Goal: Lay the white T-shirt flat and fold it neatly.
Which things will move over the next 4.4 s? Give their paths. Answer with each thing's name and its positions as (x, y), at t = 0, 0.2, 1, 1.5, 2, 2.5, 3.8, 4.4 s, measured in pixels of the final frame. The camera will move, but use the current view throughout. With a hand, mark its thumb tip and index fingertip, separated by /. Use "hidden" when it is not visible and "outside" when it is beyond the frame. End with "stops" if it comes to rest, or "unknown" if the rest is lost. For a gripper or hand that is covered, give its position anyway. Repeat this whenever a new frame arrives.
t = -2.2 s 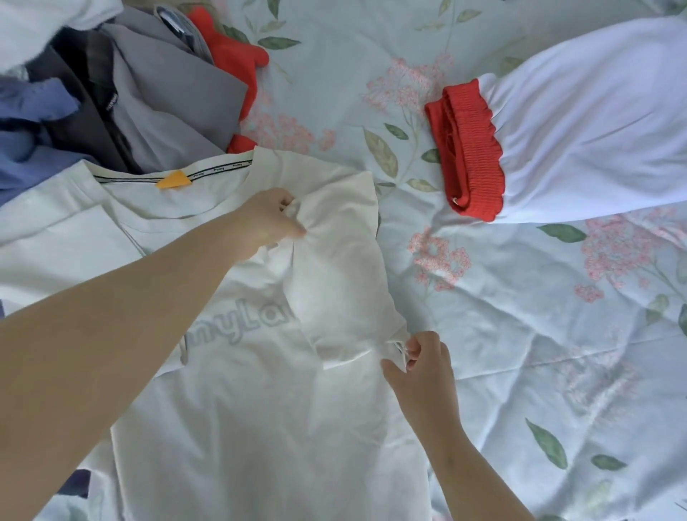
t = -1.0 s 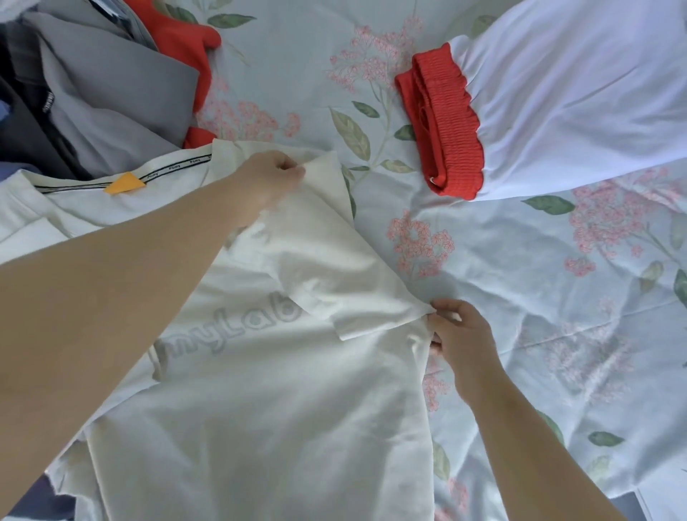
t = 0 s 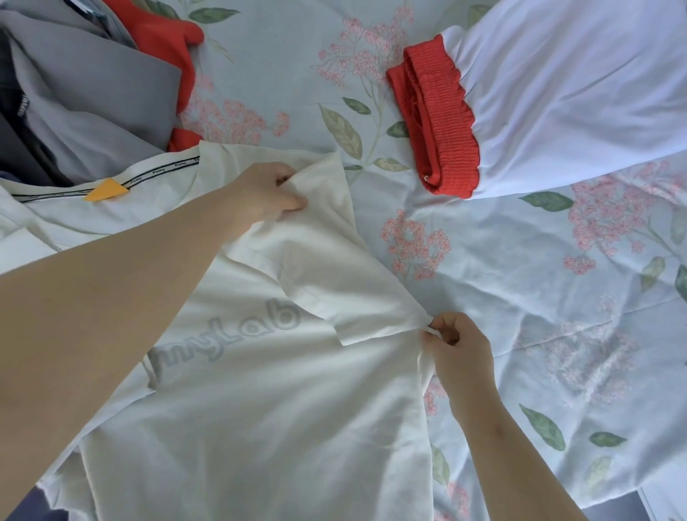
white T-shirt: (236, 354) (237, 355) (231, 363) (236, 358) (240, 357) (270, 346) (271, 348) (271, 366)
left hand: (307, 197)/(306, 182) (330, 179)/(311, 192) (276, 236)/(258, 220) (285, 168)/(280, 159) (336, 198)/(327, 194) (365, 210)/(355, 170) outside/(313, 472) outside/(358, 511)
right hand: (427, 336)/(424, 329) (390, 326)/(396, 330) (351, 378)/(359, 379) (408, 336)/(408, 323) (407, 315)/(410, 325) (435, 282)/(437, 300) outside outside

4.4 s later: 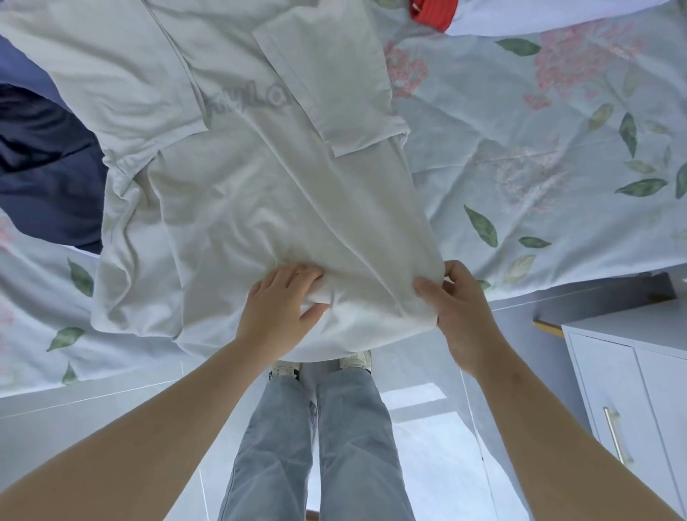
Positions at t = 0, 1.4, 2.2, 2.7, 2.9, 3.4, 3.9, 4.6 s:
white T-shirt: (263, 167) (255, 182) (245, 191) (244, 201) (209, 194) (211, 185) (230, 189) (260, 174)
left hand: (321, 302)/(315, 273) (93, 326)/(77, 340) (58, 368)/(70, 368) (80, 432)/(84, 426) (54, 476)/(75, 444) (115, 439)/(109, 415) (256, 325)/(261, 307) (296, 308)/(294, 306)
right hand: (406, 279)/(422, 279) (363, 357)/(361, 338) (421, 330)/(422, 335) (411, 383)/(432, 358) (320, 395)/(330, 377) (273, 403)/(273, 404) (374, 317)/(399, 301) (426, 291)/(437, 300)

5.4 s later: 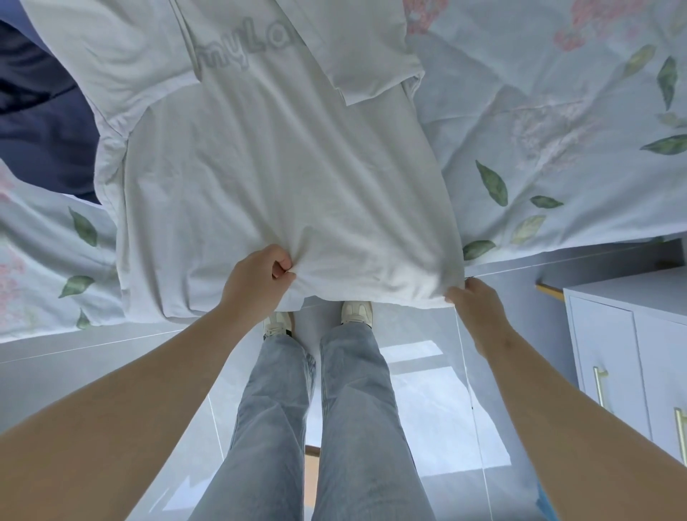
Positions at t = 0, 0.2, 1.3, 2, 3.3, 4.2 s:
white T-shirt: (274, 124) (269, 123) (197, 149) (204, 135) (203, 126) (181, 150)
left hand: (290, 271)/(289, 267) (279, 274)/(280, 272) (105, 308)/(89, 307) (104, 209)/(104, 210) (89, 111)/(76, 112) (95, 173)/(88, 176)
right hand: (451, 293)/(452, 300) (462, 289)/(465, 294) (290, 280)/(301, 262) (278, 270)/(292, 250) outside (67, 44)/(56, 29)

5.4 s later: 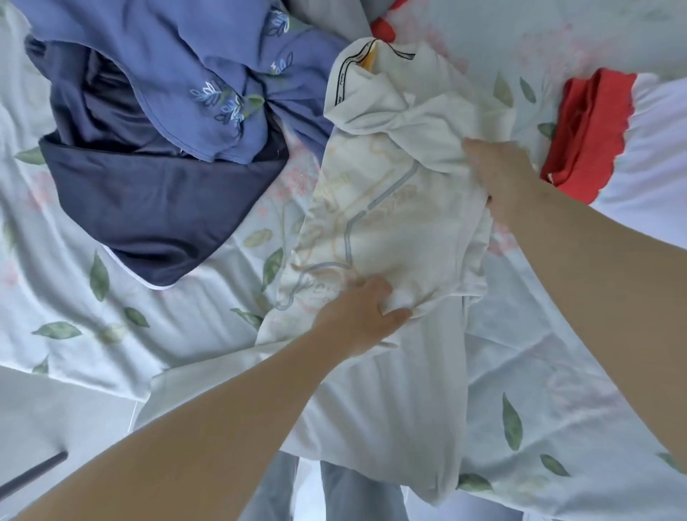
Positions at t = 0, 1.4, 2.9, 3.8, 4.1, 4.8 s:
white T-shirt: (392, 274) (400, 259) (376, 319) (391, 315) (388, 315) (385, 328)
left hand: (408, 308)/(389, 289) (393, 180)/(384, 143) (276, 396)/(258, 358) (261, 448)/(261, 438) (228, 492)/(229, 475) (271, 441)/(271, 434)
right hand: (458, 143)/(460, 150) (470, 179)/(481, 198) (391, 453)/(385, 450) (438, 461)/(436, 468) (441, 461)/(440, 463) (441, 467)/(442, 485)

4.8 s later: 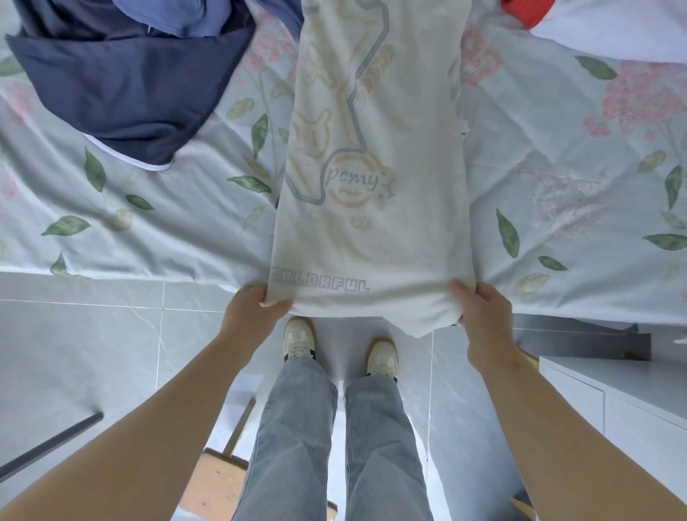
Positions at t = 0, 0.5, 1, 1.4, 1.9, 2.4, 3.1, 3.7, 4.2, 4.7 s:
white T-shirt: (376, 161) (376, 170) (377, 181) (384, 204) (406, 255) (400, 116) (397, 14) (387, 61) (392, 57) (391, 48)
left hand: (289, 294)/(289, 291) (310, 303)/(304, 285) (316, 348)/(306, 313) (292, 367)/(283, 344) (262, 429)/(266, 432) (272, 194)/(270, 207) outside outside outside outside
right hand: (449, 280)/(453, 300) (434, 293)/(447, 293) (443, 321)/(443, 324) (488, 378)/(471, 376) (525, 478)/(520, 486) (574, 243)/(582, 258) outside (421, 36)/(437, 33) (481, 17)/(503, 31) outside

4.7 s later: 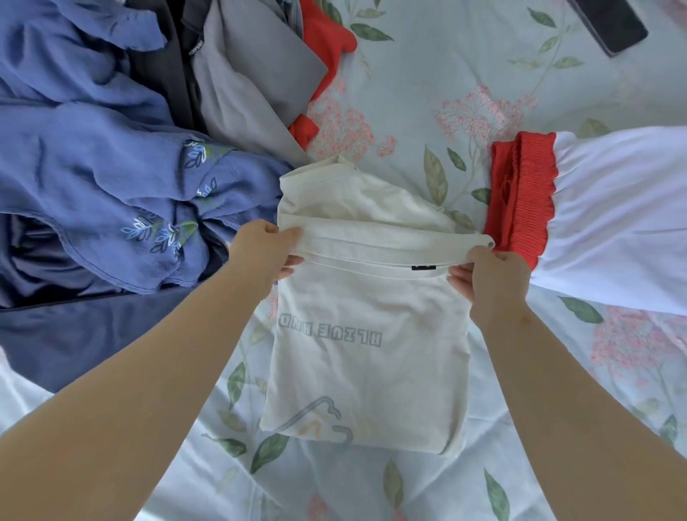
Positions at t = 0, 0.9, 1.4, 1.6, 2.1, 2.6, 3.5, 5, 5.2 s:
white T-shirt: (370, 317) (368, 283) (373, 349) (362, 383) (361, 384) (354, 410) outside (360, 485) (356, 471)
left hand: (297, 224)/(285, 233) (318, 354)/(285, 353) (297, 446)/(293, 430) (292, 490)/(283, 470) (309, 357)/(292, 345) (282, 378)/(282, 376) outside (247, 437)/(238, 429) (265, 437)/(233, 430)
right hand: (472, 252)/(469, 255) (440, 396)/(454, 400) (484, 444)/(485, 481) (448, 496)/(447, 508) (431, 386)/(437, 391) (444, 398)/(454, 412) outside (467, 466)/(464, 484) (452, 456)/(464, 440)

